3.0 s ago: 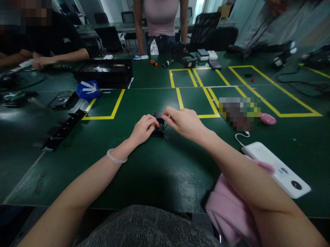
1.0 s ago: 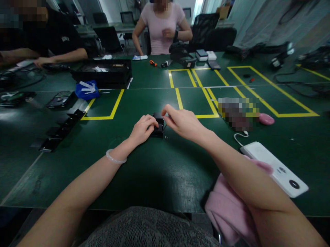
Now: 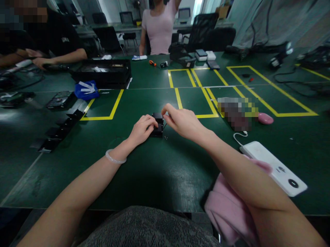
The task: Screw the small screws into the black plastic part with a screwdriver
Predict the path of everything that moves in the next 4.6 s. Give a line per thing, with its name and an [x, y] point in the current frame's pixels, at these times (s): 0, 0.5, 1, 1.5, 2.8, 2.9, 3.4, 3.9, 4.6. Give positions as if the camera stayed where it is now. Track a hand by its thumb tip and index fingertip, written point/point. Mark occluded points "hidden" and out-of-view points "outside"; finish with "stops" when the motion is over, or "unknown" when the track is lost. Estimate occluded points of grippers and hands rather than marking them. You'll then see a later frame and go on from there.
left hand: [153, 124]/[157, 128] [153, 124]/[157, 128] [153, 124]/[156, 128] [153, 124]/[156, 128] [153, 125]/[156, 128] [153, 125]/[156, 128] [153, 125]/[156, 128] [159, 132]/[160, 130] [153, 126]/[156, 129]

